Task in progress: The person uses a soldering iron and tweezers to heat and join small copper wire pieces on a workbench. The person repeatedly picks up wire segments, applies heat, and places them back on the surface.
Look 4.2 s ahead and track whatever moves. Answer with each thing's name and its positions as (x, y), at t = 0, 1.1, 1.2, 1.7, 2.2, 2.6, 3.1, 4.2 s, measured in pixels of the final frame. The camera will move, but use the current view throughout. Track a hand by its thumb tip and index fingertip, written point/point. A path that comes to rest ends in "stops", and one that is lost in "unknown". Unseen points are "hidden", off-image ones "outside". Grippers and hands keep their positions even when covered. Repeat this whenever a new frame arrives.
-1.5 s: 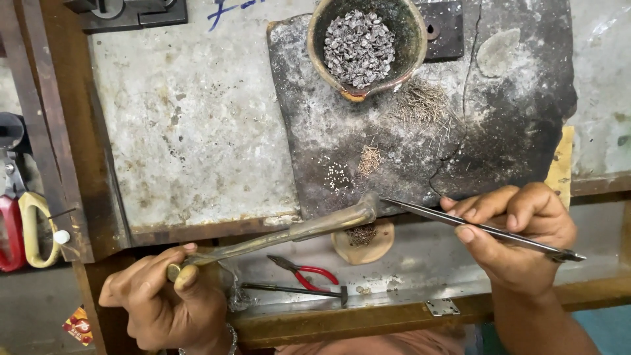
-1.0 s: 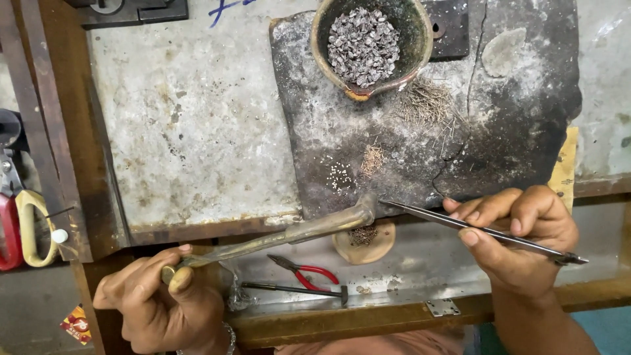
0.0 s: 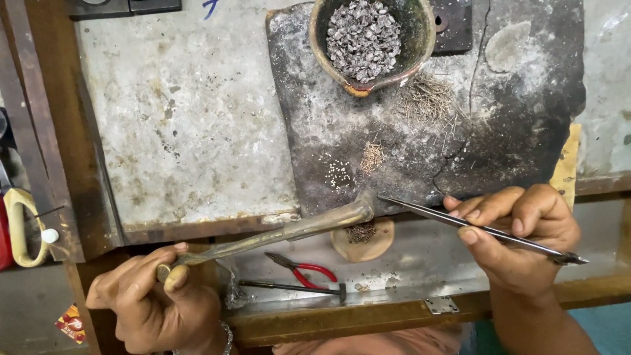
brass soldering torch: (270, 237) (257, 244) (254, 247) (247, 247) (240, 243) (236, 234) (268, 242) (271, 237)
long steel tweezers: (483, 230) (487, 223) (481, 220) (470, 208) (503, 144) (498, 200) (481, 233) (477, 234)
left hand: (172, 263)/(168, 261) (152, 283)/(146, 268) (142, 290)/(134, 275) (136, 295)/(139, 278) (134, 294)/(134, 276) (125, 292)/(131, 275) (165, 281)/(160, 267) (174, 267)/(167, 258)
right hand: (467, 236)/(515, 231) (479, 227)/(525, 220) (474, 223)/(521, 219) (457, 212)/(507, 204) (436, 153)/(494, 130) (477, 209)/(531, 194) (470, 244)/(515, 249) (472, 246)/(511, 250)

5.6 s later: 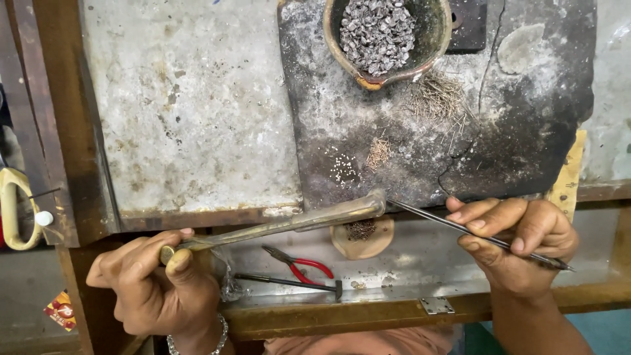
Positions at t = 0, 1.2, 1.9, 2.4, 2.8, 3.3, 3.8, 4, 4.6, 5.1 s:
brass soldering torch: (276, 226) (270, 223) (275, 224) (269, 223) (265, 224) (270, 225) (273, 226) (269, 225) (263, 223) (271, 225)
left hand: (178, 249)/(171, 242) (167, 251)/(161, 243) (174, 251)/(168, 240) (165, 251)/(160, 242) (161, 251)/(155, 242) (167, 249)/(162, 241) (172, 251)/(165, 240) (167, 251)/(162, 243) (158, 249)/(154, 243) (172, 252)/(167, 240)

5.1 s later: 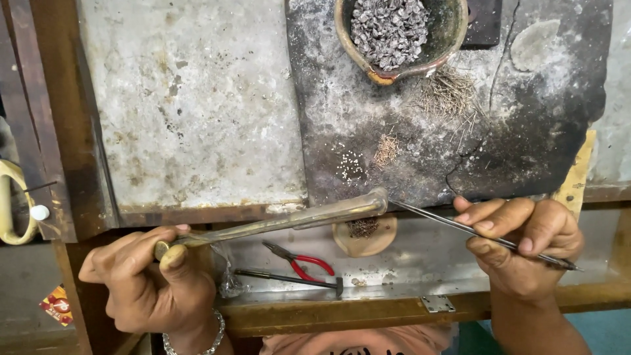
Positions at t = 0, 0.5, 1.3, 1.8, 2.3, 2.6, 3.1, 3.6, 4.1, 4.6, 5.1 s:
long steel tweezers: (483, 236) (483, 236) (491, 232) (488, 232) (492, 226) (490, 228) (490, 229) (489, 228) (484, 229) stops
left hand: (175, 250)/(169, 237) (160, 250)/(154, 240) (177, 246)/(171, 231) (175, 245)/(169, 234) (161, 244)/(155, 238) (163, 247)/(158, 238) (179, 246)/(169, 237) (176, 246)/(169, 237) (168, 245)/(162, 236) (163, 245)/(158, 236) (160, 245)/(155, 237)
right hand: (480, 247)/(521, 248) (478, 249)/(520, 252) (483, 240)/(530, 243) (481, 239)/(526, 244) (488, 234)/(531, 237) (485, 236)/(527, 241) (483, 237)/(525, 242) (480, 235)/(524, 240) (480, 238)/(520, 241) (480, 242)/(523, 245) (475, 246)/(521, 247)

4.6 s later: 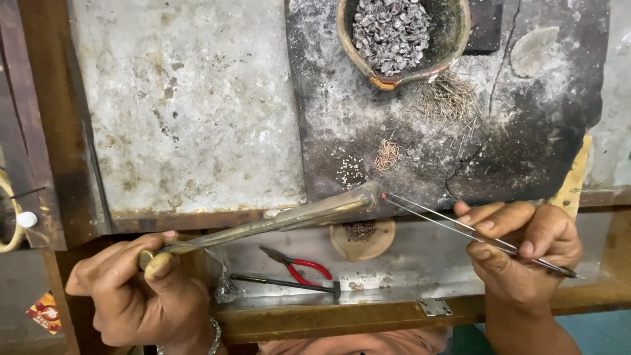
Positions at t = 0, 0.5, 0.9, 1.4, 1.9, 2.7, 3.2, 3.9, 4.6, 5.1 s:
long steel tweezers: (483, 236) (484, 239) (483, 239) (483, 245) (490, 244) (488, 244) (492, 242) (490, 240) (532, 229) (564, 189)
right hand: (479, 248)/(522, 251) (474, 252)/(520, 254) (478, 251)/(522, 250) (473, 257)/(515, 256) (481, 253)/(526, 255) (482, 261)/(523, 258) (486, 254)/(524, 253) (482, 253)/(520, 252) (529, 234)/(564, 231) (562, 187)/(603, 191)

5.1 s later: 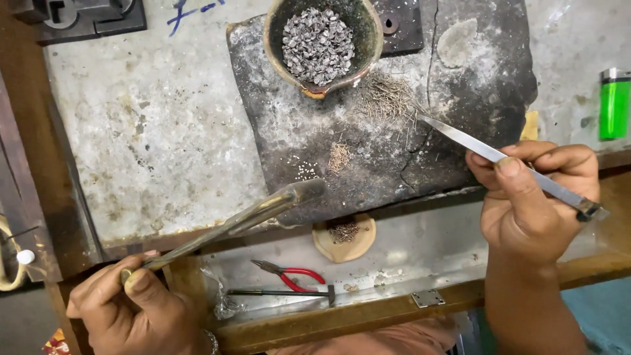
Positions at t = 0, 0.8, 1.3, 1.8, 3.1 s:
brass soldering torch: (231, 228) (239, 236) (248, 247) (248, 249) (253, 254)
long steel tweezers: (511, 165) (475, 198) (452, 206) stops
left hand: (133, 274)/(136, 264) (137, 275)/(136, 266) (142, 279)/(142, 270) (142, 284)/(141, 274) (146, 285)/(142, 276)
right hand: (507, 163)/(547, 162) (469, 203)/(508, 193) (449, 212)/(482, 205) stops

